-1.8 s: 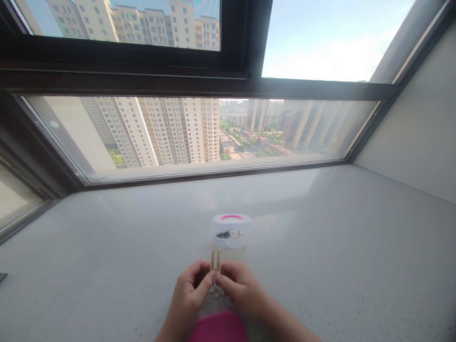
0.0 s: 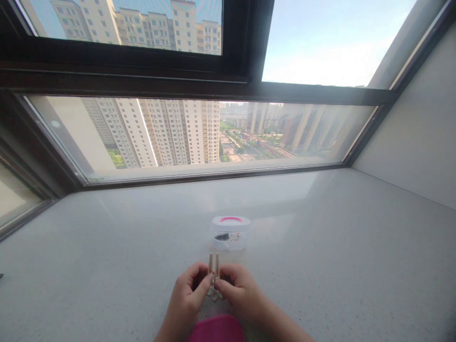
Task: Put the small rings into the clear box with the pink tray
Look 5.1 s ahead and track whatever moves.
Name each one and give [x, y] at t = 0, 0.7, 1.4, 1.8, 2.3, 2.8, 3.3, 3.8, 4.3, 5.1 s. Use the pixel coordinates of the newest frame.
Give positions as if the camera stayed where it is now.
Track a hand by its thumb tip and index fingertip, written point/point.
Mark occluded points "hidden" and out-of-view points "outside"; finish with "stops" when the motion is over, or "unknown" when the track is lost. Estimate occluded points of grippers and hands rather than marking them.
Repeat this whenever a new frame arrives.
right hand: [212, 281]/[213, 292] [212, 283]/[211, 294] [219, 279]/[223, 297] [216, 274]/[221, 292] [215, 271]/[217, 287] [215, 269]/[213, 282] stops

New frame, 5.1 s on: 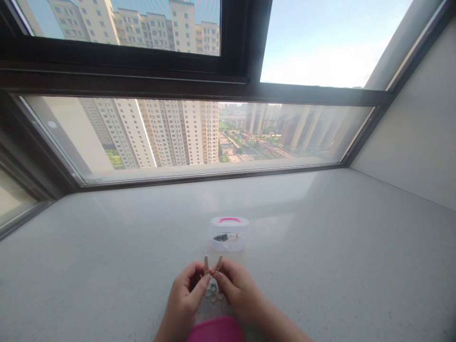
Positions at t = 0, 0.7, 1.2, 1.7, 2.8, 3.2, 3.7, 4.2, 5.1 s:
left hand: [213, 275]/[216, 275] [213, 274]/[215, 275] [213, 276]/[215, 277] [212, 276]/[214, 277] [214, 274]/[215, 274] [214, 274]/[216, 272] [212, 272]/[213, 263] [211, 270]/[212, 261] [214, 274]/[213, 279]
right hand: [212, 273]/[213, 281] [213, 276]/[211, 283] [211, 284]/[210, 295] [213, 278]/[214, 287] [210, 280]/[218, 287] [211, 277]/[221, 285] [212, 275]/[217, 286] [214, 272]/[214, 283] [213, 272]/[214, 283]

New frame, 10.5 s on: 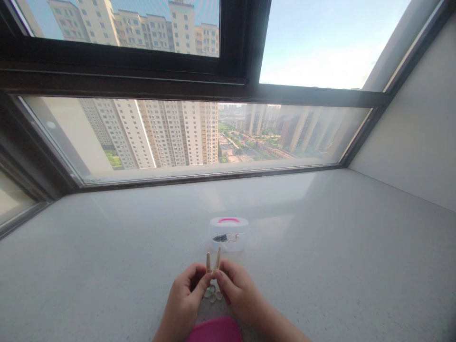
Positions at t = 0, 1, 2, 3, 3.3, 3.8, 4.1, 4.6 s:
left hand: [217, 275]/[214, 282] [214, 273]/[216, 278] [215, 274]/[215, 280] [214, 274]/[213, 280] [214, 274]/[212, 281] [214, 274]/[212, 282] [212, 271]/[214, 278] [204, 266]/[209, 277]
right hand: [213, 271]/[213, 283] [213, 273]/[214, 285] [213, 272]/[215, 284] [213, 272]/[214, 282] [213, 272]/[214, 281] [213, 275]/[218, 284] [215, 274]/[213, 283] [223, 273]/[224, 289]

